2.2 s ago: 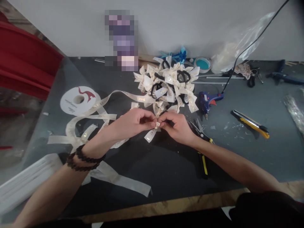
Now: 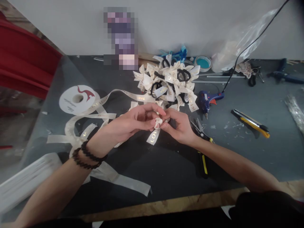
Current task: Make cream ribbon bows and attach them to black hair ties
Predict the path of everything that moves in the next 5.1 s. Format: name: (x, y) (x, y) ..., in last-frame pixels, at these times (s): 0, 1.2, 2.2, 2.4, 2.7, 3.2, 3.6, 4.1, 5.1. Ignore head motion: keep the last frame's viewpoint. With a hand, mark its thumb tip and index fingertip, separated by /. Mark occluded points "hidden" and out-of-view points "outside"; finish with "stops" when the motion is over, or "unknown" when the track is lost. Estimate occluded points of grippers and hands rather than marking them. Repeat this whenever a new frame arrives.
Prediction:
cream ribbon bow: (157, 127) (161, 118) (161, 120) (159, 122) (159, 123) (161, 118) stops
left hand: (161, 125)/(163, 116) (159, 118)/(156, 118) (154, 118)/(156, 123) (148, 120)/(149, 126) (147, 122)/(147, 129) (153, 116)/(155, 120) (153, 116)/(151, 121) (154, 115)/(156, 110) (159, 114)/(156, 106)
right hand: (159, 124)/(160, 124) (162, 117)/(161, 113) (158, 120)/(160, 115) (155, 123)/(158, 115) (154, 125)/(157, 114) (159, 116)/(166, 110) (159, 117)/(166, 111) (159, 119)/(165, 111) (161, 115)/(168, 107)

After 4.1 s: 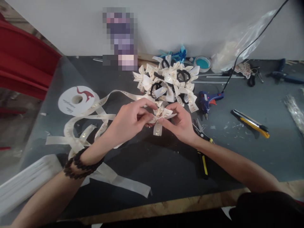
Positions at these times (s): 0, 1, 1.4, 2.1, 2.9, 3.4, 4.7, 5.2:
cream ribbon bow: (160, 118) (161, 117) (157, 125) (160, 119) (159, 119) (157, 114) (159, 136) (161, 140)
left hand: (154, 115)/(155, 111) (159, 115)/(155, 106) (155, 119)/(162, 112) (160, 117)/(156, 109) (155, 114)/(153, 104) (145, 103)/(144, 102) (159, 137)/(150, 120) (160, 137)/(151, 119)
right hand: (159, 120)/(165, 112) (160, 116)/(168, 108) (156, 128)/(161, 113) (158, 120)/(164, 109) (157, 121)/(160, 108) (158, 116)/(161, 104) (158, 138)/(161, 139) (160, 138)/(162, 140)

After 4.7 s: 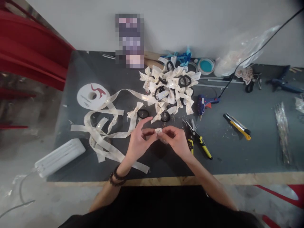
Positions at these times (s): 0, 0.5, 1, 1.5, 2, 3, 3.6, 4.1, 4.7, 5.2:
left hand: (158, 133)/(152, 118) (159, 133)/(153, 117) (160, 131)/(150, 125) (157, 129)/(151, 121) (156, 126)/(150, 117) (158, 129)/(157, 126) (157, 128)/(156, 128) (158, 132)/(156, 135) (153, 127)/(155, 131) (158, 133)/(157, 134)
right hand: (158, 134)/(160, 134) (159, 134)/(161, 135) (159, 130)/(161, 128) (157, 128)/(161, 123) (160, 125)/(160, 121) (158, 127)/(163, 120) (159, 127)/(163, 121) (157, 132)/(164, 125) (159, 128)/(165, 124) (160, 126)/(160, 125)

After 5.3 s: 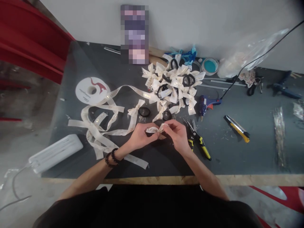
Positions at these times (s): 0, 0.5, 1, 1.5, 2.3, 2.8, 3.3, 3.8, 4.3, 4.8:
cream ribbon bow: (158, 130) (154, 124) (155, 126) (154, 126) (156, 124) (158, 127) (157, 133) (159, 129) (158, 132) (159, 133)
left hand: (159, 133)/(159, 134) (155, 124)/(153, 124) (158, 128)/(156, 127) (157, 127)/(153, 130) (155, 127)/(157, 122) (159, 128)/(157, 128) (159, 131)/(157, 131) (158, 130)/(158, 128) (156, 134)/(157, 136) (157, 135)/(159, 138)
right hand: (162, 125)/(162, 126) (160, 129)/(163, 121) (163, 127)/(167, 118) (164, 125)/(170, 115) (165, 126)/(168, 119) (161, 128)/(163, 122) (160, 130)/(162, 121) (162, 130)/(165, 123) (164, 133)/(161, 133) (163, 133)/(160, 135)

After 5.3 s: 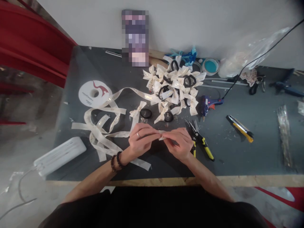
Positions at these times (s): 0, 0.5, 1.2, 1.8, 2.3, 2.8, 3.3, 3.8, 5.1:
cream ribbon bow: (161, 135) (162, 135) (160, 134) (162, 130) (159, 130) (158, 128) (159, 127) (159, 127) (161, 131)
left hand: (155, 133)/(162, 135) (160, 134)/(162, 134) (155, 130)/(159, 133) (160, 133)/(158, 122) (159, 131)/(153, 115) (158, 131)/(153, 118) (155, 126)/(158, 118) (159, 131)/(161, 122) (162, 132)/(161, 132)
right hand: (165, 134)/(162, 136) (167, 133)/(162, 133) (160, 135)/(161, 127) (162, 133)/(163, 124) (163, 131)/(164, 129) (164, 129)/(162, 128) (165, 127)/(165, 127) stops

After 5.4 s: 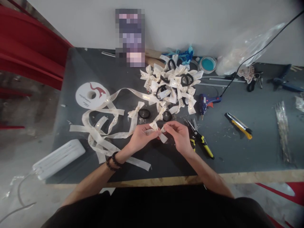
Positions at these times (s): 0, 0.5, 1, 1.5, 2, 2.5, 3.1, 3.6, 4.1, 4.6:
cream ribbon bow: (159, 130) (159, 132) (158, 124) (157, 129) (160, 134) (164, 136) (165, 140) stops
blue hot glue gun: (206, 102) (206, 102) (206, 102) (206, 102) (210, 106) (230, 114) (200, 135) (193, 136) (189, 133) (187, 134)
left hand: (161, 131)/(159, 133) (161, 132)/(160, 132) (152, 122)/(156, 127) (158, 131)/(157, 129) (162, 135)/(160, 133) (163, 138)/(163, 138) (159, 143)/(163, 146) (156, 142)/(162, 146) (155, 143)/(162, 147) (156, 141)/(161, 143)
right hand: (165, 125)/(164, 127) (165, 126)/(165, 127) (191, 120)/(184, 119) (216, 105)/(217, 94) (206, 110)/(211, 102) (223, 117)/(231, 115) (192, 133)/(202, 132) (190, 132)/(197, 135) (186, 131)/(195, 139) (186, 131)/(193, 137)

